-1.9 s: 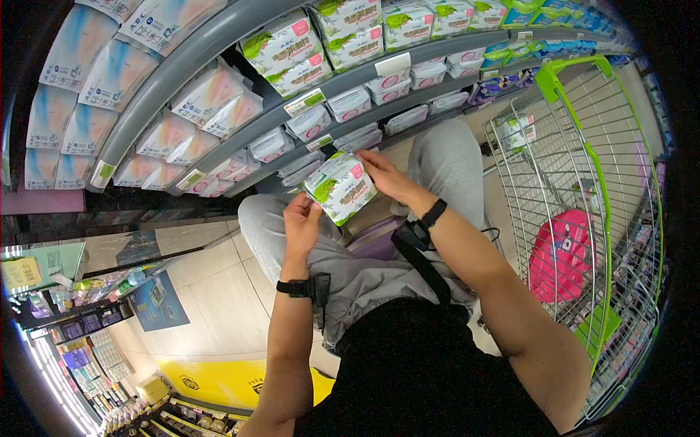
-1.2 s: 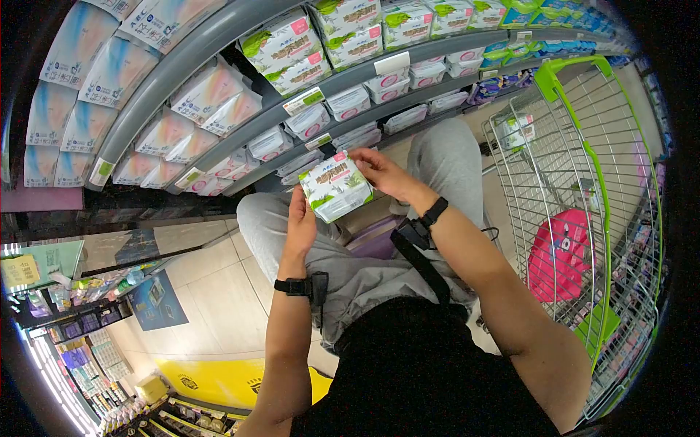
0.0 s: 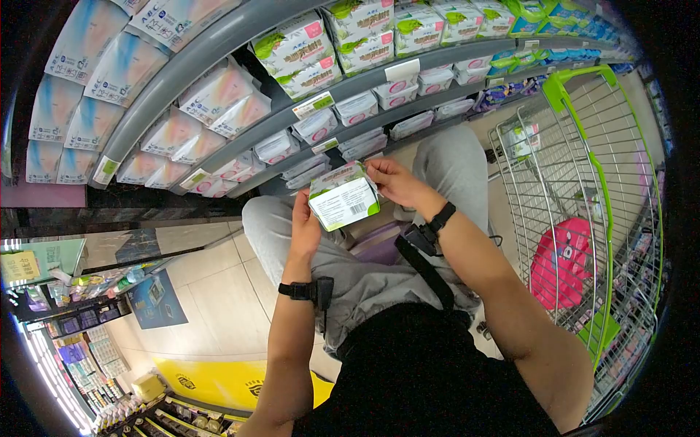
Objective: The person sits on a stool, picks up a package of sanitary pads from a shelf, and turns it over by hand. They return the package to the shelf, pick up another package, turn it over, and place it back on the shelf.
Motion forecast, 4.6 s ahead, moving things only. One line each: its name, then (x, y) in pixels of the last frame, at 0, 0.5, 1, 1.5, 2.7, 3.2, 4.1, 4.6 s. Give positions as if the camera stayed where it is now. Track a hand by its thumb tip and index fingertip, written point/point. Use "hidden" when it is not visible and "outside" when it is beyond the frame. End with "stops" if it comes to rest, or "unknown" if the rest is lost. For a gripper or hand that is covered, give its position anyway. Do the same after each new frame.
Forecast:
left hand: (322, 199)/(321, 190) (319, 199)/(318, 191) (307, 195)/(311, 191) (305, 196)/(308, 190) (323, 202)/(324, 193) (332, 208)/(331, 193) (356, 221)/(356, 201) (350, 227)/(351, 213)
right hand: (367, 168)/(361, 176) (364, 170)/(363, 173) (361, 182)/(354, 174) (360, 183)/(352, 175) (361, 187)/(356, 179) (374, 202)/(369, 182) (495, 61)/(479, 46) (365, 24)/outside

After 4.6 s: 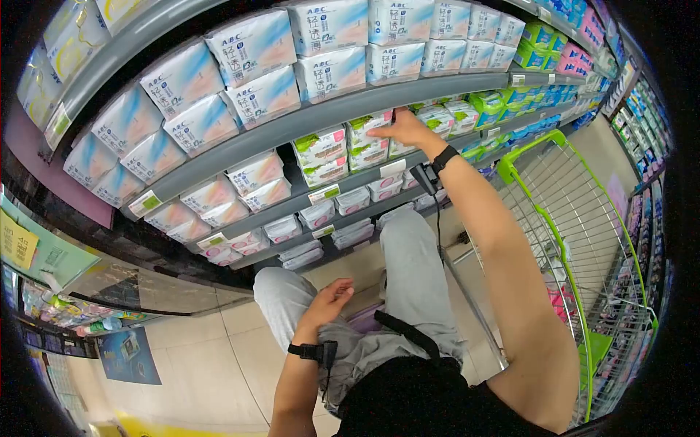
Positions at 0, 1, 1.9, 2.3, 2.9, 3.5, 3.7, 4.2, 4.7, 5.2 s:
white and green sanitary pad pack: (370, 127) (340, 267) (336, 257) (343, 260) (349, 260) stops
left hand: (352, 292)/(351, 282) (340, 278)/(321, 261) (314, 262)/(317, 257) (320, 265)/(323, 261) (328, 266)/(331, 263) (330, 267)/(331, 262) (330, 268)/(331, 264) (330, 268)/(328, 263) (333, 269)/(329, 261) (335, 271)/(332, 262)
right hand: (372, 133)/(383, 101) (363, 260)/(353, 250) (361, 250)/(354, 245) (366, 257)/(359, 247) (370, 256)/(362, 246) (367, 256)/(362, 247) (366, 257)/(362, 250) stops

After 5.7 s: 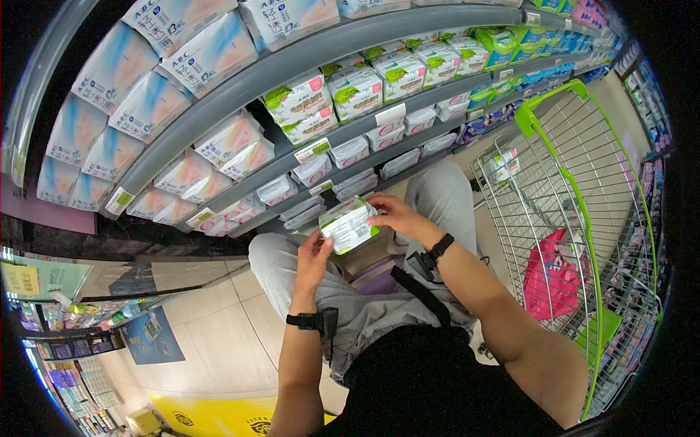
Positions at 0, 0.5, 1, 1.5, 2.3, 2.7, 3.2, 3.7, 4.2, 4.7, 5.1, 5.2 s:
left hand: (332, 239)/(331, 231) (336, 242)/(329, 231) (336, 241)/(330, 231) (335, 240)/(329, 230) (340, 243)/(330, 227) (343, 247)/(330, 227) (334, 244)/(324, 227) (342, 249)/(328, 227) (348, 252)/(333, 227) (336, 244)/(315, 222) (312, 232)/(309, 220) (312, 232)/(311, 221)
right hand: (368, 222)/(363, 209) (368, 223)/(362, 210) (368, 223)/(362, 209) (366, 225)/(359, 212) (365, 230)/(359, 207) (364, 234)/(356, 210) (366, 225)/(353, 209) (365, 239)/(357, 216) (367, 242)/(357, 214) (362, 239)/(355, 211) (365, 217)/(359, 200) (363, 216)/(358, 203)

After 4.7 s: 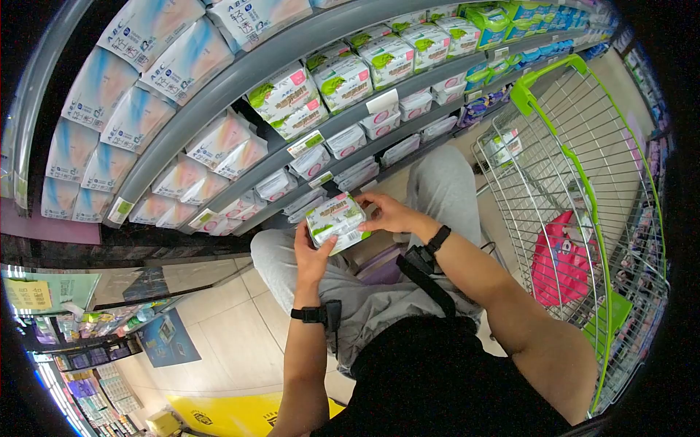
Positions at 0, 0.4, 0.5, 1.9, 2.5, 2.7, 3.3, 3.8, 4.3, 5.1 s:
white and green sanitary pad pack: (337, 223) (339, 217) (338, 218) (345, 221) (338, 212) (336, 214) (342, 247) (471, 128) hidden hidden
left hand: (334, 236)/(313, 215) (310, 226)/(306, 214) (310, 226)/(308, 215) (328, 232)/(327, 218) (319, 228)/(319, 214) (313, 228)/(321, 218) (302, 228)/(327, 228) (308, 232)/(339, 248) (332, 229)/(343, 243) (320, 245)/(324, 254)
right hand: (360, 230)/(352, 202) (361, 208)/(356, 190) (360, 207)/(355, 194) (360, 195)/(350, 197) (356, 203)/(353, 209) (358, 194)/(352, 186) (362, 258)/(334, 215) (494, 140)/(448, 117) (520, 112)/(478, 108) (290, 103)/(293, 57)

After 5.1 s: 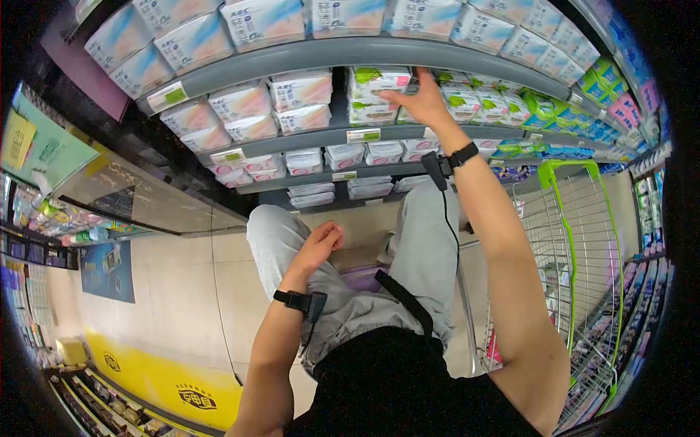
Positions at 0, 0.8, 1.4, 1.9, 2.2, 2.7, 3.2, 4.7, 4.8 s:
white and green sanitary pad pack: (380, 81) (369, 225) (349, 211) (346, 212) (348, 212) (357, 210) (365, 214) hidden hidden
left hand: (341, 228)/(340, 238) (350, 215)/(351, 194) (321, 200)/(335, 195) (329, 207)/(332, 199) (334, 208)/(333, 198) (330, 207)/(338, 196) (364, 232)/(351, 198) (372, 246)/(372, 237) (372, 244)/(371, 236)
right hand: (385, 94)/(403, 62) (386, 199)/(370, 208) (376, 199)/(367, 192) (373, 205)/(369, 197) (373, 207)/(368, 195) (379, 223)/(375, 186) (379, 215)/(377, 184) (566, 173)/(554, 153) (543, 143)/(521, 134)

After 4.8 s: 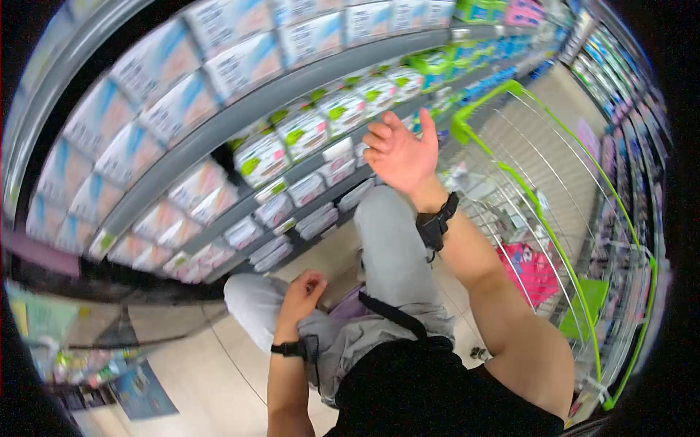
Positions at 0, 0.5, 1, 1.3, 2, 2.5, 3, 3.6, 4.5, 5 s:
white and green sanitary pad pack: hidden (246, 137) (287, 152) (304, 261) (296, 258) stops
left hand: (324, 283)/(321, 276) (311, 277)/(309, 272) (309, 278)/(301, 266) (307, 281)/(279, 255) (274, 265)/(270, 255) (266, 268)/(265, 253) (272, 266)/(266, 254) (273, 265)/(273, 254) stops
right hand: (424, 110)/(390, 120) (248, 126)/(255, 119) (304, 139)/(295, 127) (313, 228)/(301, 243) (312, 233)/(306, 242) (313, 234)/(307, 236) (313, 243)/(308, 243) stops

